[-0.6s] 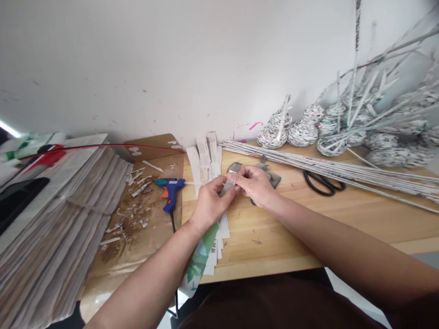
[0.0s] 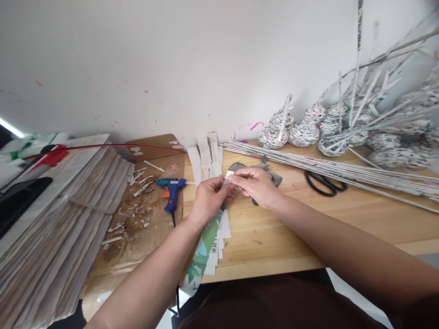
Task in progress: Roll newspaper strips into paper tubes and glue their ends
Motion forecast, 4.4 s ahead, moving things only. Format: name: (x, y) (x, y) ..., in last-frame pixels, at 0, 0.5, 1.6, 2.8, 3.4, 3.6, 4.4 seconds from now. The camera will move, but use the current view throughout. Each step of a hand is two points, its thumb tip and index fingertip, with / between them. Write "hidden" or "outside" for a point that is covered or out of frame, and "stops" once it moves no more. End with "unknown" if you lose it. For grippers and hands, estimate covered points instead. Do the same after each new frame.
newspaper strip / paper tube: (208, 235) (210, 236) (211, 234) (213, 232) (215, 230) stops
left hand: (237, 184)/(234, 190) (237, 186)/(237, 195) (241, 188)/(240, 195) (242, 191)/(244, 198) (243, 191)/(246, 199) (244, 191)/(246, 198) (246, 194)/(247, 202)
right hand: (227, 177)/(228, 183) (227, 180)/(238, 183) (228, 177)/(230, 183) (230, 175)/(237, 183) stops

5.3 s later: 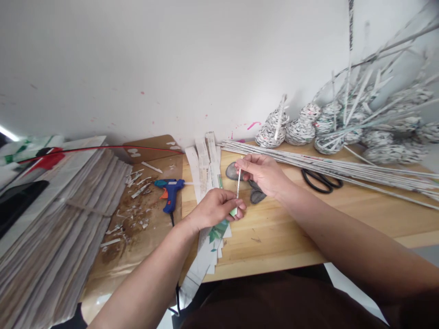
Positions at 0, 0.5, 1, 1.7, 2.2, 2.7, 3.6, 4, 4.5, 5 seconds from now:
newspaper strip / paper tube: (217, 230) (217, 224) (218, 224) (219, 223) (220, 220) (234, 213) (232, 205) (233, 206) (232, 205) (231, 203)
left hand: (246, 201)/(247, 211) (241, 192)/(243, 201) (243, 194)/(243, 202) (242, 194)/(242, 204) (243, 195)/(243, 203) (247, 203)/(248, 214) (244, 196)/(242, 206) stops
right hand: (236, 161)/(239, 167) (229, 182)/(227, 188) (227, 180)/(234, 183) (227, 179)/(235, 183) (227, 178)/(232, 182) (234, 164)/(238, 169) (228, 180)/(235, 184) (228, 177)/(234, 181) (227, 179)/(232, 183) (233, 164)/(236, 174)

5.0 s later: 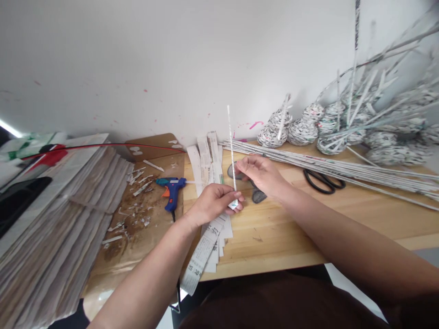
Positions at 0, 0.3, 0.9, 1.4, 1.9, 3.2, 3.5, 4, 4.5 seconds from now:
newspaper strip / paper tube: (234, 202) (232, 199) (231, 198) (234, 199) (236, 199) (236, 195) (237, 194) (238, 192) (236, 189)
right hand: (236, 164)/(239, 173) (241, 172)/(240, 174) (240, 164)/(235, 152) (230, 176)/(229, 182) (231, 172)/(242, 178) (231, 175)/(236, 180) (233, 179)/(232, 183) (232, 178)/(239, 182) (235, 165)/(234, 175)

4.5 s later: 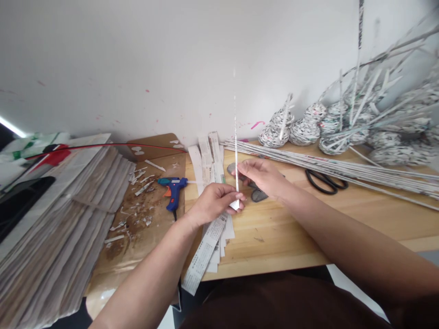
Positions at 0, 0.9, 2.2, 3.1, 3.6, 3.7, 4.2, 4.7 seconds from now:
newspaper strip / paper tube: (237, 189) (236, 187) (242, 186) (240, 184) (239, 181) (239, 180) (239, 175) (235, 170)
right hand: (237, 165)/(236, 175) (244, 167)/(241, 161) (239, 164)/(244, 169) (236, 172)/(237, 177) (234, 174)/(235, 178) (233, 176)/(236, 181) (233, 173)/(236, 180) (242, 167)/(242, 160)

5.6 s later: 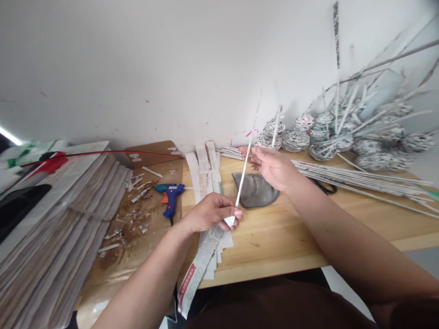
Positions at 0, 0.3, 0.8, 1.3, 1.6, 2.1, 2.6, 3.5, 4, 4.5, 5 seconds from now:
newspaper strip / paper tube: (244, 175) (249, 175) (248, 176) (249, 174) (241, 170) (240, 167) (251, 167) (242, 161) (242, 154) (243, 143) (248, 134)
right hand: (253, 150)/(242, 153) (256, 146)/(253, 154) (251, 150)/(249, 156) (248, 151)/(246, 164) (235, 179)/(240, 187) (234, 175)/(235, 183) (251, 151)/(247, 157) (239, 167)/(238, 174) (236, 172)/(239, 179) (235, 174)/(233, 177) (238, 171)/(237, 175)

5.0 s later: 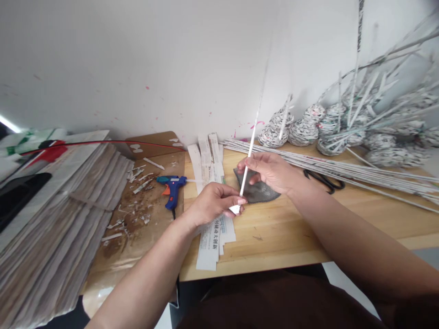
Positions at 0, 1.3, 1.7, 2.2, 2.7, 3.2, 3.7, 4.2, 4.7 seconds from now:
newspaper strip / paper tube: (256, 123) (257, 113) (254, 105) (253, 97) (259, 98) (268, 98) (283, 104) (291, 110) (282, 102)
left hand: (248, 200)/(247, 206) (247, 203)/(247, 207) (246, 202)/(247, 205) (246, 200)/(244, 203) (246, 204)/(243, 204) (243, 202)/(243, 202) (242, 200)/(243, 199) (240, 195)/(242, 193) (242, 199)/(240, 196)
right hand: (243, 163)/(242, 167) (246, 156)/(242, 171) (244, 165)/(240, 171) (239, 171)/(244, 175) (241, 170)/(238, 169) (242, 170)/(238, 169) (241, 175)/(242, 174) (240, 175)/(245, 173) (236, 187)/(234, 179)

